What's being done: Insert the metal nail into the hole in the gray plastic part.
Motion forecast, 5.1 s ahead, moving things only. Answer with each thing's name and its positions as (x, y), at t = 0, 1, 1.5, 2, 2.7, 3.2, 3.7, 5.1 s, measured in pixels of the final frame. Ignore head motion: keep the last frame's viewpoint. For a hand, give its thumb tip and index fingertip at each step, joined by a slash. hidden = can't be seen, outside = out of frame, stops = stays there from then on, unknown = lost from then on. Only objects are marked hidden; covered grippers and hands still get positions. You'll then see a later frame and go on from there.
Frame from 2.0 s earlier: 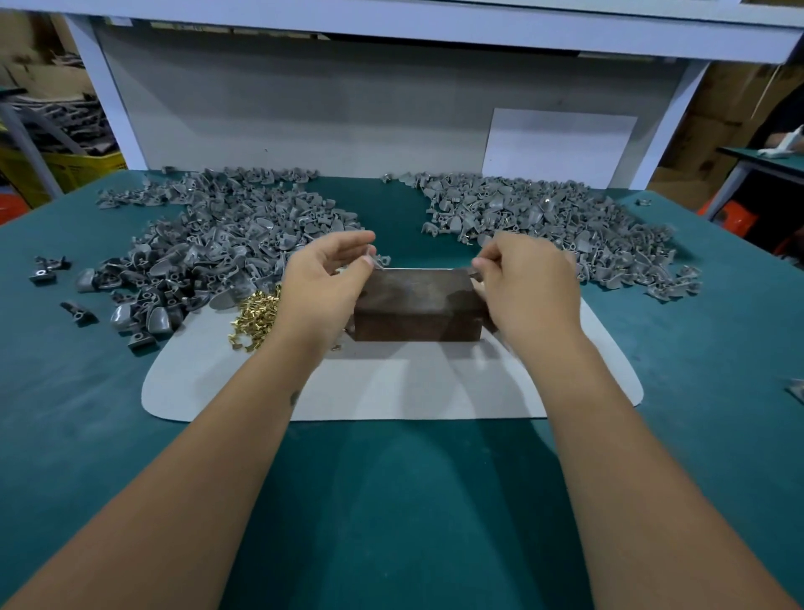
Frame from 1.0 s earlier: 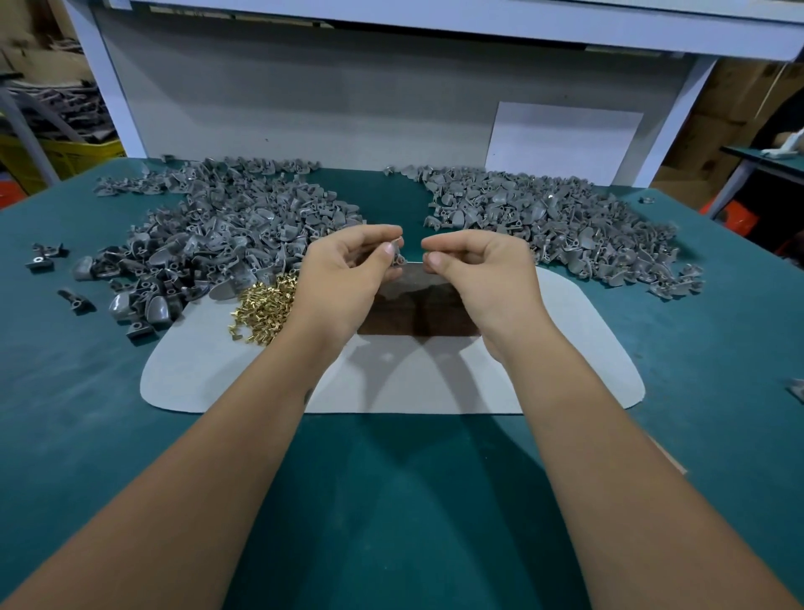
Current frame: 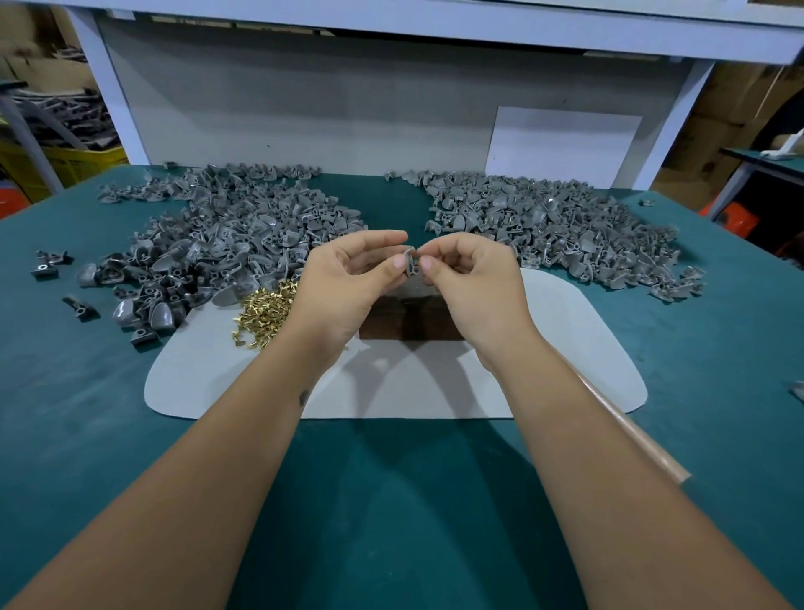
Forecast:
gray plastic part: (412, 263) (410, 261) (414, 264) (412, 266) (410, 267) (416, 260) (419, 278) (410, 281)
left hand: (405, 260)/(407, 236) (406, 268)/(410, 242) (410, 274)/(410, 245) (411, 277)/(409, 256) (412, 281)/(412, 234) (411, 269)/(413, 249) (410, 285)/(410, 265) (396, 279)/(398, 271)
right hand: (422, 262)/(414, 256) (423, 254)/(420, 259) (426, 265)/(422, 267) (421, 260)/(416, 266) (421, 266)/(414, 268) (417, 273)/(417, 252) (431, 288)/(413, 266) (426, 277)/(415, 272)

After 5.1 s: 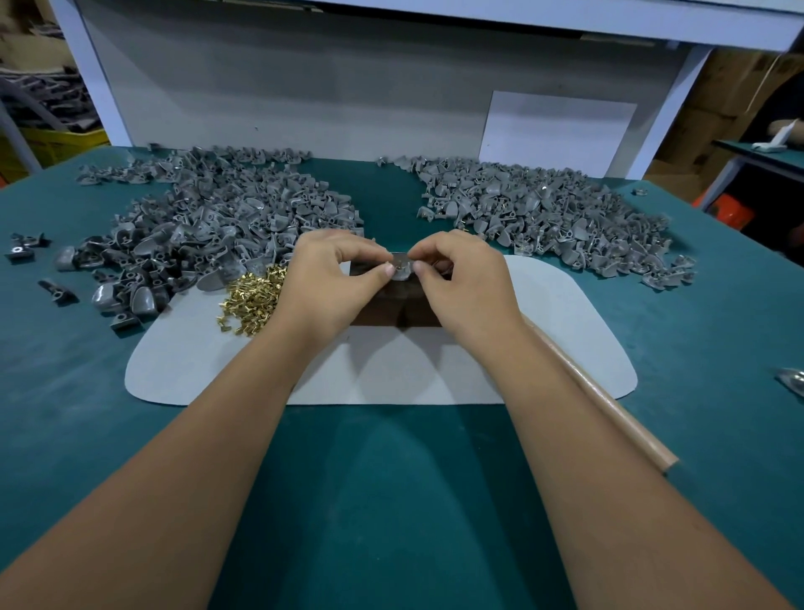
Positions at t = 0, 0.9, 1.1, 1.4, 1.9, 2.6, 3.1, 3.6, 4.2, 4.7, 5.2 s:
wooden-handled hammer: (551, 347) (551, 347) (551, 347) (551, 347) (551, 347) (551, 347) (551, 347) hidden hidden hidden (533, 337)
left hand: (386, 263)/(388, 256) (390, 266)/(394, 260) (390, 266)/(394, 258) (390, 265)/(394, 259) (387, 262)/(390, 263) (388, 260)/(392, 263) (384, 249)/(385, 243) (396, 259)/(397, 258) (393, 259)/(401, 255) (398, 259)/(404, 253) (396, 258)/(401, 260)
right hand: (418, 263)/(406, 256) (402, 258)/(400, 263) (402, 261)/(401, 267) (402, 261)/(401, 267) (425, 239)/(412, 253) (469, 220)/(446, 215) (540, 226)/(533, 226) (415, 258)/(409, 262) (411, 253)/(405, 260) (417, 249)/(407, 256) (516, 341)/(536, 347)

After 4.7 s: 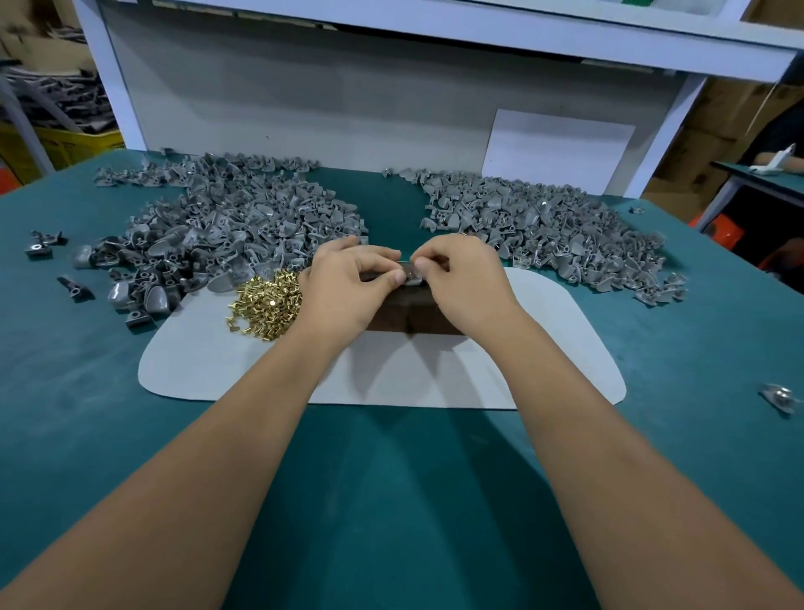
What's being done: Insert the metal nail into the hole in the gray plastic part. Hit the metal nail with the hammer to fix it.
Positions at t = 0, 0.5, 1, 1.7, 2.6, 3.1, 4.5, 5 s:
wooden-handled hammer: hidden (527, 346) (523, 321) (530, 278) (513, 303) (535, 272) (537, 235) (514, 309)
right hand: (420, 259)/(410, 264) (512, 349)/(531, 356) (495, 311)/(511, 310) (520, 285)/(531, 286) (507, 305)/(489, 250) (534, 291)/(515, 230) (537, 234)/(529, 218) (522, 307)/(531, 337)

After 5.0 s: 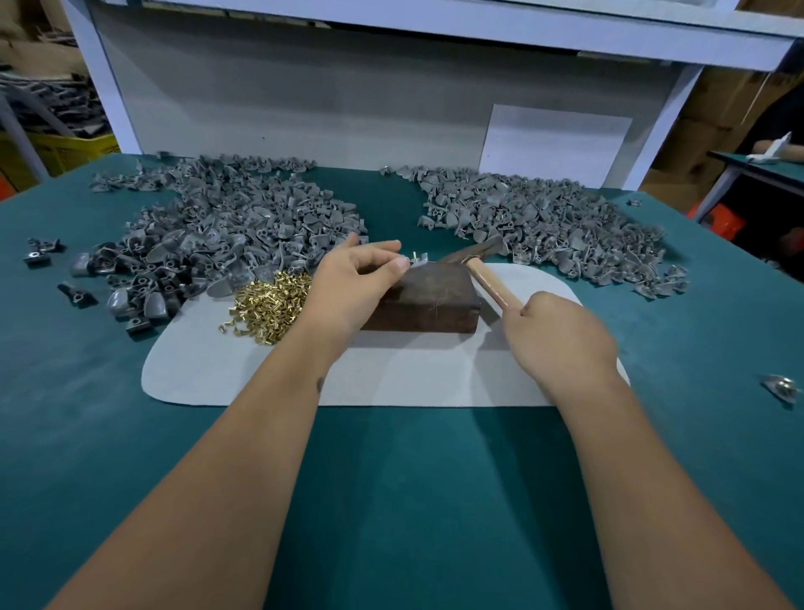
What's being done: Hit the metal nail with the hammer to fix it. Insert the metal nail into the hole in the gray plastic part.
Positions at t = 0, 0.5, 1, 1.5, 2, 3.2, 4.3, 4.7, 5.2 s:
wooden-handled hammer: (515, 307) (530, 329) (546, 353) stops
gray plastic part: hidden hidden hidden hidden (261, 255) (395, 252) (405, 274) stops
small brass nail: hidden hidden hidden hidden hidden (414, 248) (412, 265) stops
left hand: (403, 260)/(410, 266) (407, 259)/(411, 258) (351, 218)/(365, 193) (257, 262)/(261, 234) (262, 249)/(272, 244) (396, 260)/(396, 233) (390, 269)/(395, 266) stops
right hand: (523, 305)/(533, 334) (426, 258)/(429, 226) (523, 205)/(565, 179) (360, 300)/(350, 285) (296, 325)/(296, 328) (424, 250)/(417, 245) (419, 262)/(410, 261) (414, 264)/(406, 266) (414, 264)/(405, 268)

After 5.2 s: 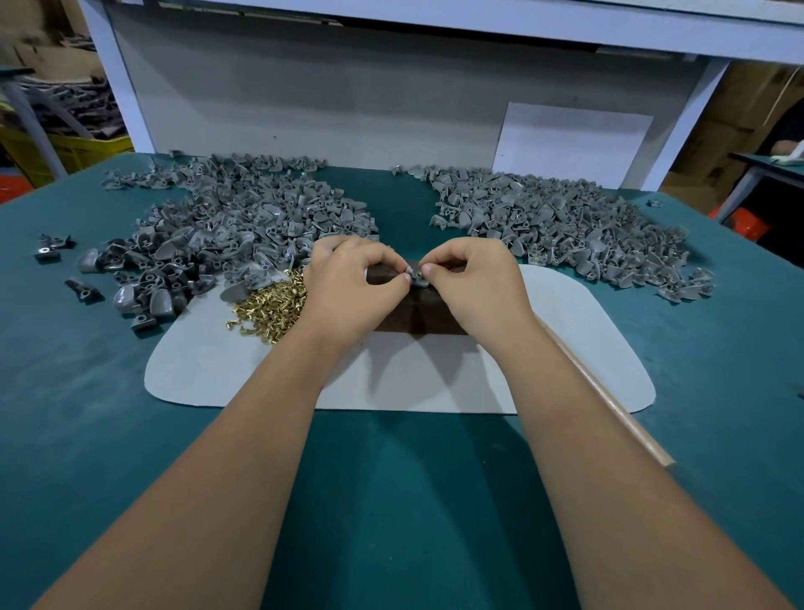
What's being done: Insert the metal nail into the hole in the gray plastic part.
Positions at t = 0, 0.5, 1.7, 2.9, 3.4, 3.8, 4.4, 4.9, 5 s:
gray plastic part: (417, 277) (412, 275) (413, 276) (422, 268) (421, 277) (422, 276) (414, 255) (425, 265) (425, 272)
left hand: (404, 270)/(408, 268) (409, 277)/(410, 273) (413, 274)/(411, 271) (405, 264)/(415, 269) (407, 271)/(422, 274) (410, 273)/(423, 273) (403, 253)/(418, 251) (410, 271)/(422, 232) (417, 280)/(425, 241)

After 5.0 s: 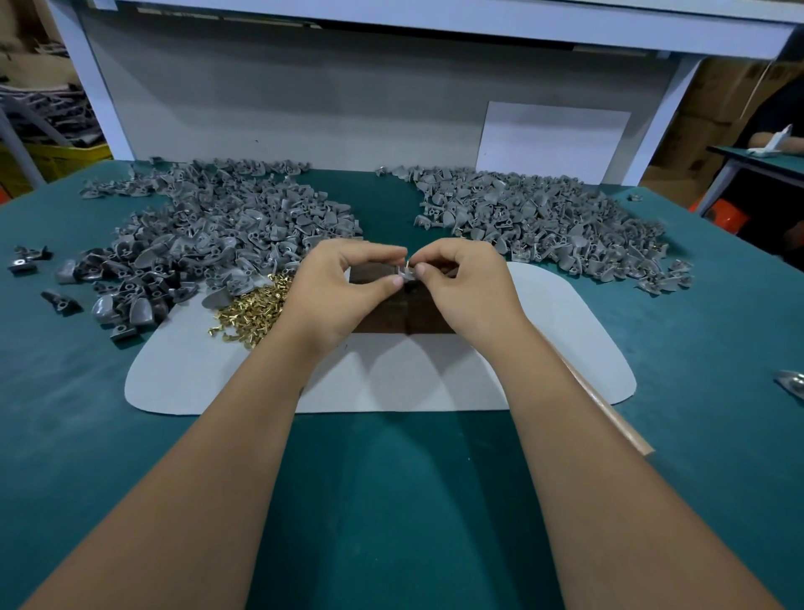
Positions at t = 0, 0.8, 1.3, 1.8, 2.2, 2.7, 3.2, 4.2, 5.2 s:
left hand: (400, 280)/(406, 241) (400, 278)/(395, 268) (369, 271)/(389, 250) (393, 276)/(403, 271) (392, 270)/(399, 269) (396, 271)/(400, 272) (403, 273)/(406, 274) (396, 268)/(401, 270) (400, 270)/(401, 270)
right hand: (419, 265)/(407, 263) (420, 271)/(407, 260) (400, 277)/(402, 263) (420, 276)/(400, 253) (411, 268)/(408, 272) (412, 265)/(410, 273) (412, 268)/(408, 275) (416, 256)/(410, 262) (410, 264)/(411, 273)

